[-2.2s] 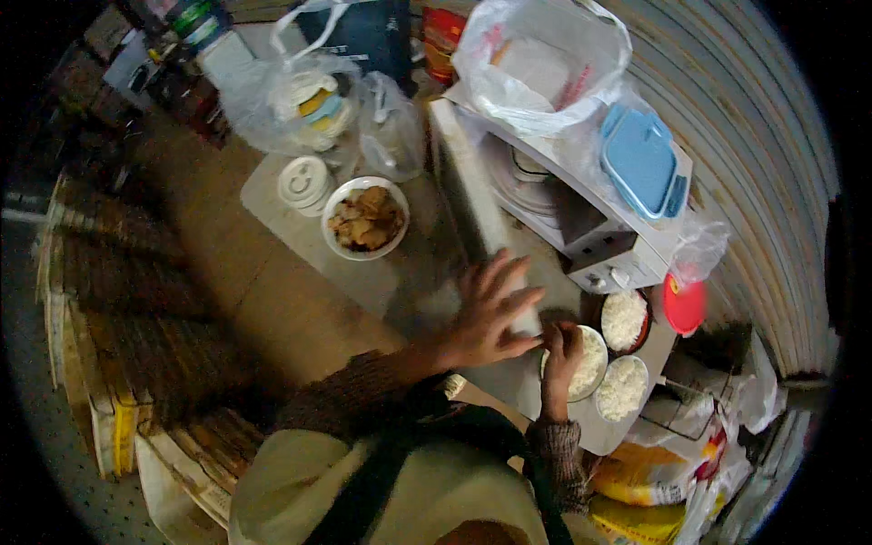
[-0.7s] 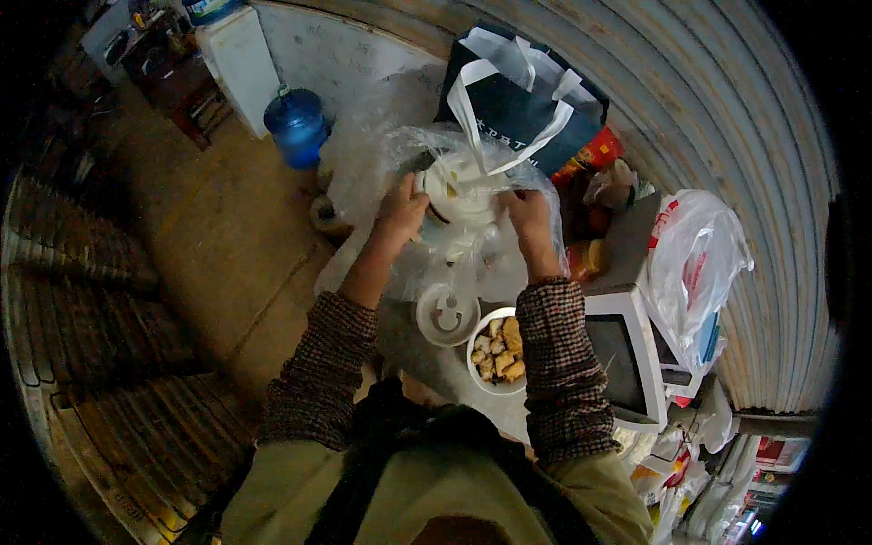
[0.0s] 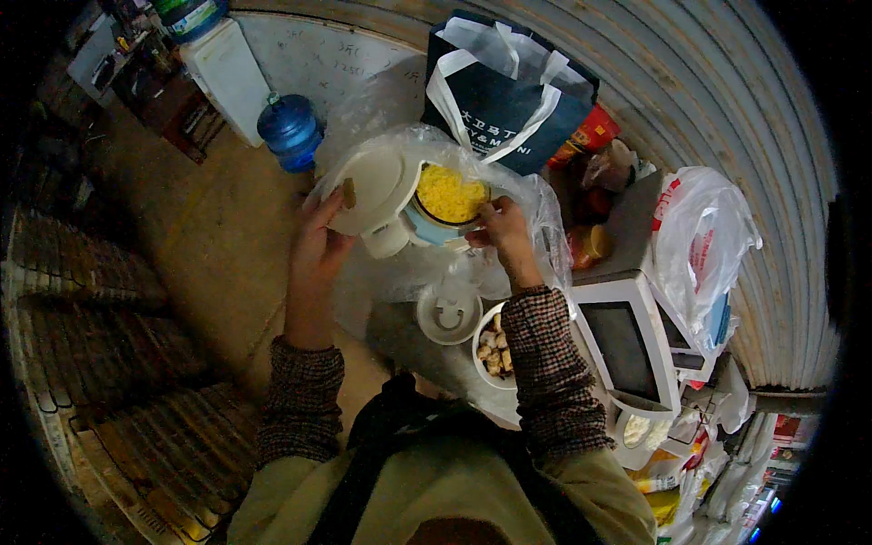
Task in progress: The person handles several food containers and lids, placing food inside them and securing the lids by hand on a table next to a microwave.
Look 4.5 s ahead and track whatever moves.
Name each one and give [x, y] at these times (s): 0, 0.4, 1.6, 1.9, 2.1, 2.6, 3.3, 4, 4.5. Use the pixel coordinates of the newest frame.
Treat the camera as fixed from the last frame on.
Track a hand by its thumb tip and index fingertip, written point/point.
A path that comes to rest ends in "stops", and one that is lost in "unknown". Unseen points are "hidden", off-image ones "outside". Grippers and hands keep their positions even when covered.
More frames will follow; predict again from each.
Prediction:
small white clip lid with orange tab: [369, 187] [374, 178] [433, 195] [444, 190] [448, 195] [429, 191] [433, 188] [359, 301] [363, 300]
glass bowl of yellow grain: [448, 193] [453, 191] [506, 303] [516, 291] [523, 290] [529, 344] [538, 338] [483, 341] [564, 382]
left hand: [339, 193]/[342, 173] [343, 182]/[344, 166] [407, 188]/[402, 182] [425, 184]/[413, 179] [428, 194]/[412, 181] [399, 195]/[396, 190] [409, 186]/[406, 184] [337, 305]/[331, 291] [340, 301]/[327, 296]
right hand: [482, 203]/[483, 211] [485, 208]/[485, 210] [540, 322]/[547, 319] [550, 314]/[553, 314] [557, 314]/[560, 312] [558, 365]/[559, 364] [567, 361]/[571, 361] [514, 357]/[518, 352] [579, 403]/[579, 407]

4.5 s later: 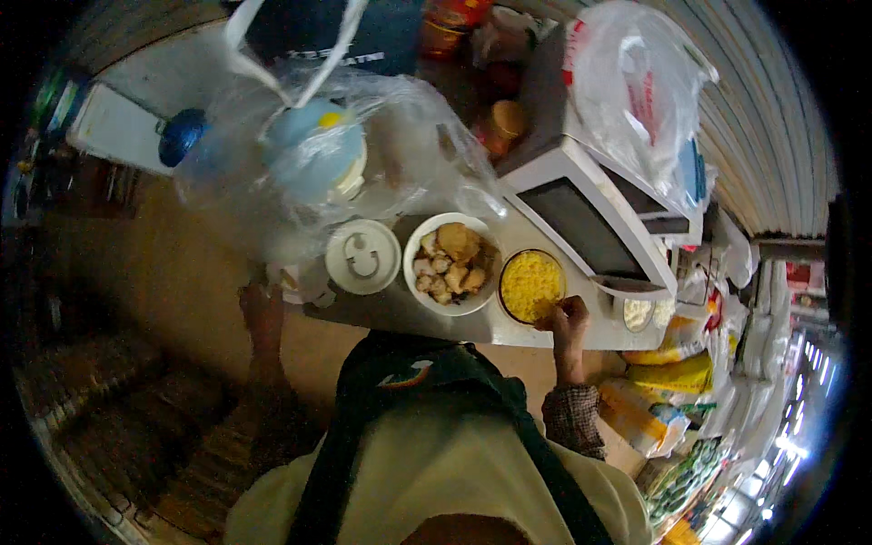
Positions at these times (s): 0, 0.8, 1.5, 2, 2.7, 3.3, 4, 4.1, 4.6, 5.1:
small white clip lid with orange tab: [297, 277] [295, 270] [295, 270] [295, 270] [295, 270] [300, 243] [234, 352] [233, 364] [247, 338] [292, 269]
glass bowl of yellow grain: [531, 286] [521, 298] [537, 309] [591, 320] [360, 248] [373, 248] [326, 316] [291, 299] [295, 266] [317, 279]
left hand: [274, 288]/[263, 289] [458, 347]/[442, 351] [471, 308]/[464, 309] [541, 298]/[530, 283] [317, 286]/[314, 271] [308, 257]/[284, 275] [243, 374]/[236, 371] [244, 394]/[237, 391] [254, 367]/[248, 360] [283, 299]/[274, 283]
right hand: [555, 305]/[559, 309] [541, 300]/[546, 301] [553, 318]/[559, 315] [608, 329]/[611, 326] [389, 231]/[393, 228] [407, 236]/[411, 238] [359, 302]/[361, 291] [322, 295]/[329, 286] [310, 268]/[322, 258] [345, 277]/[347, 275]

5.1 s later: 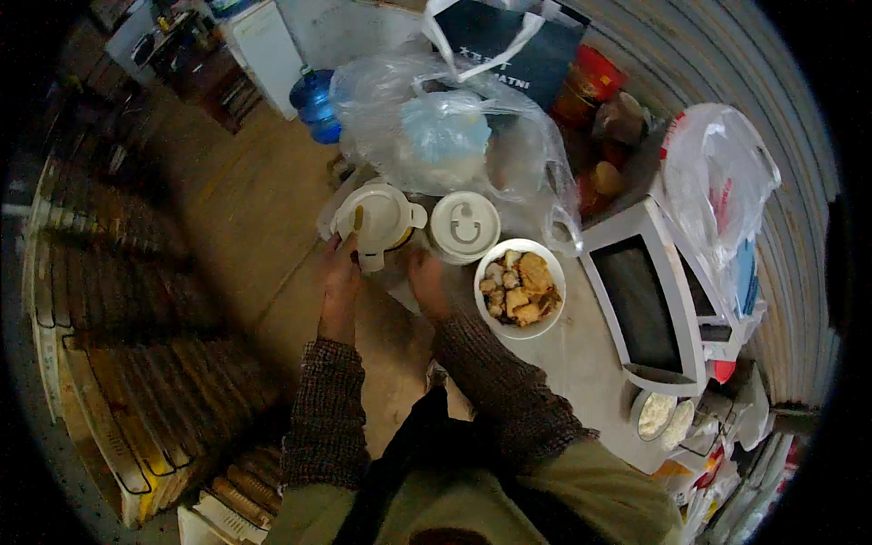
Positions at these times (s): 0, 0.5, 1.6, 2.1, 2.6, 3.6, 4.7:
small white clip lid with orange tab: [373, 218] [351, 212] [383, 223] stops
white microwave door: [640, 300] [638, 292] [654, 272] [652, 283] stops
left hand: [352, 235]/[350, 223] [333, 231]/[316, 226] [671, 315]/[678, 303] [590, 369]/[601, 360] [578, 386]/[588, 376] [520, 413]/[527, 397] [423, 145]/[408, 112]
right hand: [409, 260]/[410, 261] [705, 372]/[720, 365] [666, 346]/[664, 353] [673, 340]/[669, 349] [677, 340]/[667, 347] [666, 355]/[659, 349] [620, 321]/[643, 302]

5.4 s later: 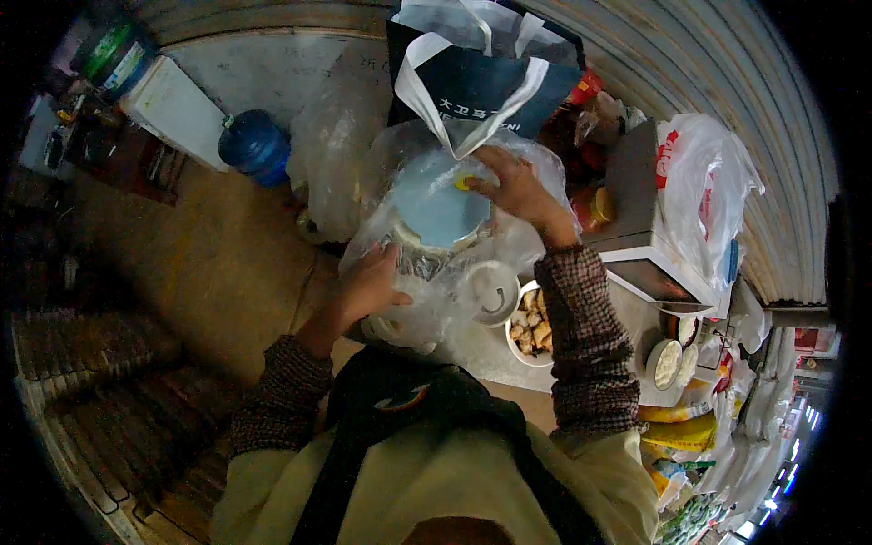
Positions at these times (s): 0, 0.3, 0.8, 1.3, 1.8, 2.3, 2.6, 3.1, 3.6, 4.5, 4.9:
left hand: [408, 290]/[402, 244] [395, 219]/[385, 184] [371, 249]/[369, 227] [382, 231]/[374, 202] [405, 194]/[402, 193] [403, 193]/[391, 191] [412, 222]/[406, 227] [440, 242]/[440, 259] [462, 251]/[457, 258] [437, 252]/[439, 262] [434, 253]/[436, 267]
right hand: [472, 180]/[472, 160] [475, 145]/[466, 143] [493, 212]/[493, 189] [442, 265]/[463, 209] [471, 214]/[493, 202] [482, 205]/[495, 209] [459, 168]/[463, 159] [441, 156]/[449, 143] [450, 148]/[456, 134] [466, 147]/[470, 141] [454, 158]/[464, 154]

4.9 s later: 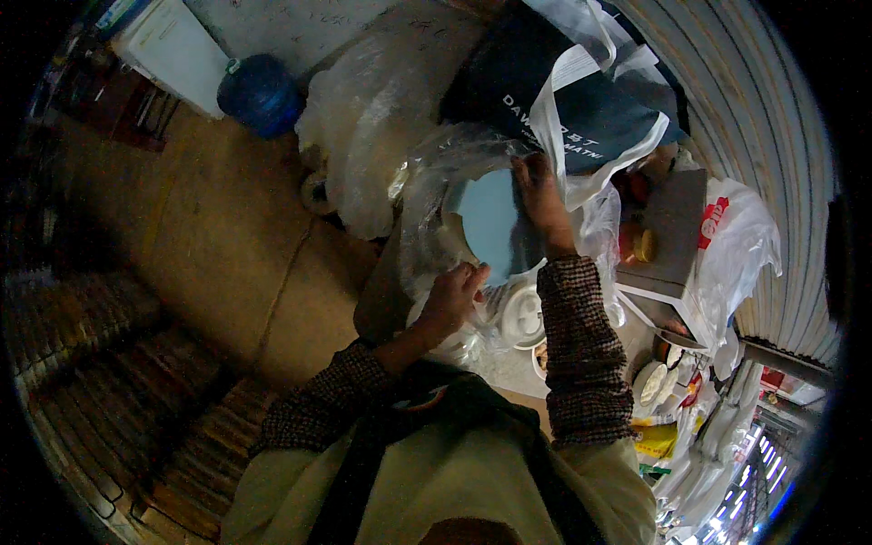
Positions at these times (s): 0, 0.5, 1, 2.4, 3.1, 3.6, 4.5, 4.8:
round blue lid with yellow valve: [499, 223] [499, 218] [496, 215] [494, 220] [583, 305] [600, 376] [617, 373] [617, 373]
cream round food container: [463, 229] [463, 229] [463, 229] [491, 244] [587, 327] [608, 373] [601, 369] [598, 368]
clear plastic bag: [450, 221] [450, 221] [450, 221] [450, 221] [450, 221] [450, 221] [450, 221] [451, 244]
left hand: [487, 273]/[481, 283] [472, 261]/[468, 267] [437, 266]/[434, 243] [470, 206]/[461, 193] [576, 302]/[564, 272] [599, 368]/[596, 343] [568, 305]/[576, 289] [432, 272]/[421, 252]
right hand: [517, 165]/[524, 160] [527, 172]/[527, 159] [545, 258]/[538, 253] [534, 227]/[525, 220] [609, 322]/[599, 300] [611, 387]/[607, 377] [622, 336]/[624, 325] [505, 252]/[511, 248]

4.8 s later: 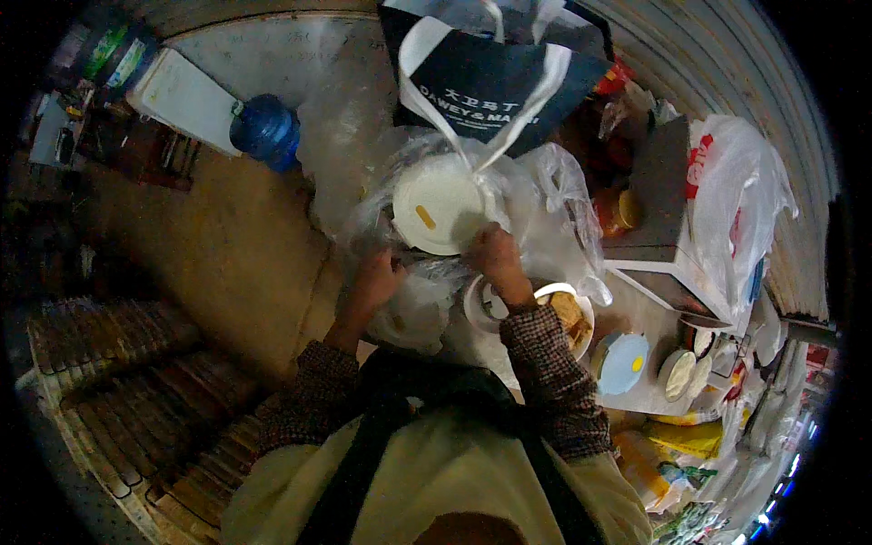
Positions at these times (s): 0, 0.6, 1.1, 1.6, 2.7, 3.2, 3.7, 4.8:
large white clip lid with orange tab: [440, 204] [443, 207] [443, 204] [441, 204] [433, 206] [435, 199] [462, 180] [463, 179]
clear plastic bag: [422, 238] [430, 232] [430, 232] [430, 232] [430, 232] [414, 216] [421, 230] [415, 229]
left hand: [403, 265]/[393, 249] [410, 230]/[401, 225] [413, 174]/[401, 173] [424, 170]/[420, 171] [409, 257]/[398, 232] [412, 252]/[415, 229] [401, 289]/[407, 283] [396, 297]/[397, 291]
right hand: [473, 239]/[481, 234] [475, 240]/[486, 237] [496, 201]/[508, 184] [488, 189]/[486, 193] [445, 254]/[453, 218] [459, 234]/[458, 200] [489, 192]/[490, 167] [484, 198]/[488, 179]

